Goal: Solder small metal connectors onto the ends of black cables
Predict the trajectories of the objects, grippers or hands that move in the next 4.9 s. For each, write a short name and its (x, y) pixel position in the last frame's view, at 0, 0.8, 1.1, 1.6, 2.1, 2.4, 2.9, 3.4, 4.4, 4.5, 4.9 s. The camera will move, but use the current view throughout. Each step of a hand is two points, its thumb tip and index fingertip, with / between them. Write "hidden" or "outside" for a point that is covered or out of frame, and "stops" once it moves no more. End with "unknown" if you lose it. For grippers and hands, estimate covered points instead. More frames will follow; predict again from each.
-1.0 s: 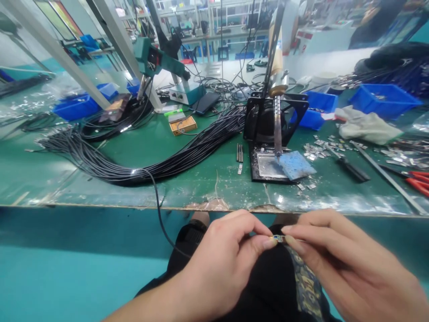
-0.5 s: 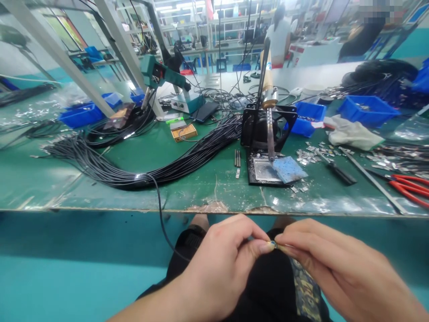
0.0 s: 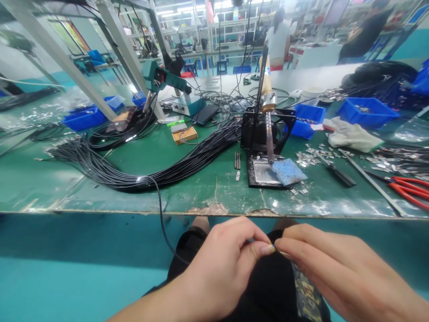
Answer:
left hand: (268, 242)/(271, 255) (270, 245)/(271, 255) (272, 244)/(271, 255) (270, 244)/(273, 258) (270, 253)/(273, 267) (272, 257)/(277, 273) (272, 250)/(272, 261) (276, 248)/(276, 259) (278, 246)/(275, 261) (279, 247)/(273, 258) (282, 244)/(282, 256)
right hand: (302, 261)/(274, 250) (281, 252)/(270, 256) (278, 248)/(272, 259) (298, 257)/(279, 254) (297, 274)/(275, 264) (321, 289)/(284, 274) (281, 255)/(275, 269) (282, 257)/(276, 269) (281, 254)/(273, 259) (283, 254)/(274, 260) (284, 248)/(276, 258)

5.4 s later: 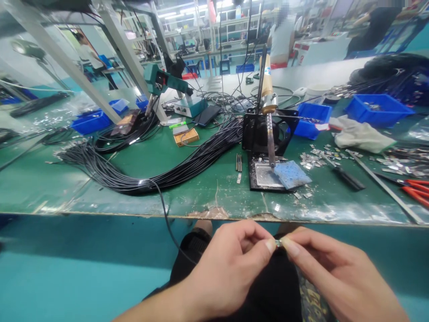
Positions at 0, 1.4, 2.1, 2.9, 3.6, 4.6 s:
black cable with metal connector: (167, 223) (176, 186) (174, 186) (177, 182) (178, 179) (179, 177)
left hand: (281, 239)/(279, 253) (273, 175)/(269, 185) (272, 174)/(268, 183) (274, 171)/(266, 178) (273, 168)/(266, 176) (274, 166)/(266, 175)
right hand: (284, 246)/(278, 250) (282, 191)/(283, 186) (280, 188)/(280, 186) (279, 187)/(279, 182) (278, 184)/(278, 180) (279, 182)/(278, 178)

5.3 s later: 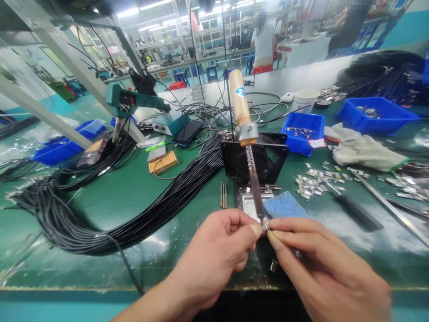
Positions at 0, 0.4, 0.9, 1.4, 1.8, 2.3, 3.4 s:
black cable with metal connector: (128, 266) (126, 267) (126, 266) (129, 264) (127, 266) (114, 297) outside
left hand: (267, 224)/(258, 237) (267, 226)/(258, 239) (269, 225)/(259, 238) (267, 224)/(259, 237) (269, 228)/(260, 241) (286, 267)/(277, 277) (296, 310)/(281, 316)
right hand: (275, 241)/(273, 242) (277, 243)/(274, 243) (276, 241)/(273, 241) (277, 244)/(275, 244) (278, 247)/(278, 247) (290, 266)/(292, 267) (298, 293)/(303, 300)

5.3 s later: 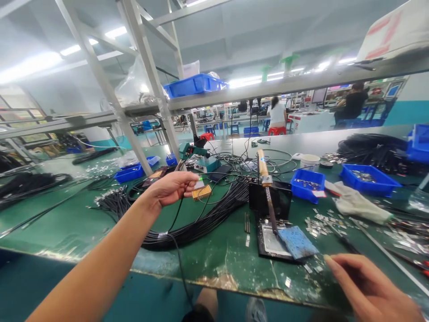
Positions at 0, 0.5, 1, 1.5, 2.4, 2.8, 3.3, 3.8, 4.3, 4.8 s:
black cable with metal connector: (176, 216) (173, 211) (192, 267) (197, 269) (199, 268) (198, 267) (198, 269) (197, 272) (199, 272) (200, 270)
left hand: (202, 176)/(204, 181) (134, 136)/(165, 136) (254, 309)/outside outside outside outside outside outside outside outside

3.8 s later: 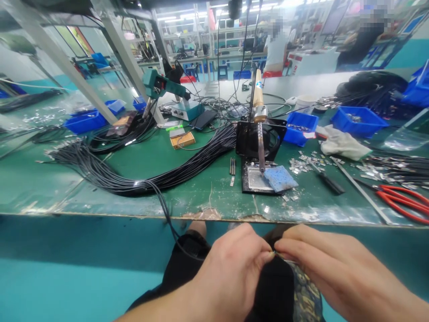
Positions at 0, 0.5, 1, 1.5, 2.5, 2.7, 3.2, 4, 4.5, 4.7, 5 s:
black cable with metal connector: (168, 215) (171, 215) (172, 213) (170, 213) (171, 206) (172, 202) (173, 197) (173, 191) (175, 190) stops
left hand: (268, 252)/(273, 267) (268, 256)/(272, 275) (268, 247)/(271, 264) (273, 242)/(270, 258) (272, 224)/(260, 230) (269, 215)/(258, 222) (265, 201)/(257, 207) (260, 179)/(254, 186) (258, 178)/(254, 184) stops
right hand: (299, 258)/(278, 260) (299, 258)/(278, 267) (283, 251)/(288, 272) (280, 249)/(280, 264) (278, 235)/(279, 237) (290, 225)/(290, 232) (282, 214)/(283, 216) (270, 190)/(267, 190) (269, 189)/(265, 188) stops

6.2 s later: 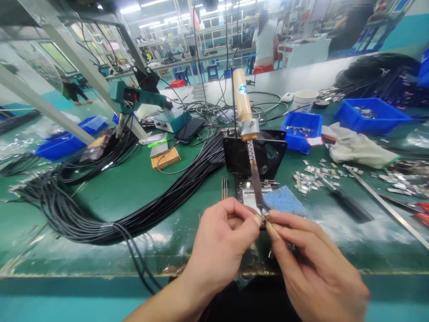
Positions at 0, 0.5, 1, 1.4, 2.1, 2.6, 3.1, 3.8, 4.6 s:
black cable with metal connector: (141, 259) (141, 258) (141, 258) (140, 258) (141, 258) (139, 259) (134, 270) (124, 300) (116, 320)
left hand: (264, 216)/(257, 225) (263, 215)/(255, 224) (263, 215)/(254, 225) (263, 216)/(255, 224) (263, 216)/(255, 225) (264, 217)/(254, 227) (268, 230)/(259, 239) (283, 292)/(285, 298) outside
right hand: (274, 232)/(268, 229) (276, 234)/(270, 233) (274, 233)/(268, 231) (273, 231)/(267, 229) (274, 233)/(268, 232) (275, 235)/(270, 234) (283, 243)/(282, 242) (303, 285)/(306, 292) outside

